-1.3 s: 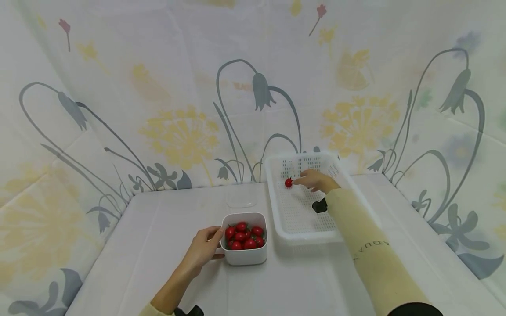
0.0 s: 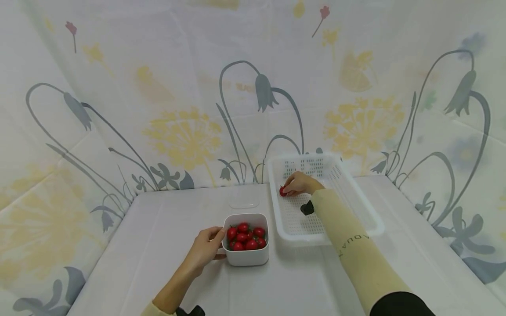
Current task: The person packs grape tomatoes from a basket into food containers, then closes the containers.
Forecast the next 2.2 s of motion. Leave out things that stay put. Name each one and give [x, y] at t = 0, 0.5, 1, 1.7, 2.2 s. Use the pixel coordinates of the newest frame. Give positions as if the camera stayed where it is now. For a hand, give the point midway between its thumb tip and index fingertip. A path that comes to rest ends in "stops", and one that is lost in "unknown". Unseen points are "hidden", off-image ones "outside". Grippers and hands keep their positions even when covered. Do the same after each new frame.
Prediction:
red grape tomato: [283, 191] [283, 193] [283, 189] [277, 196] [260, 215]
right hand: [286, 190] [284, 191] [284, 188] [278, 195] [262, 213]

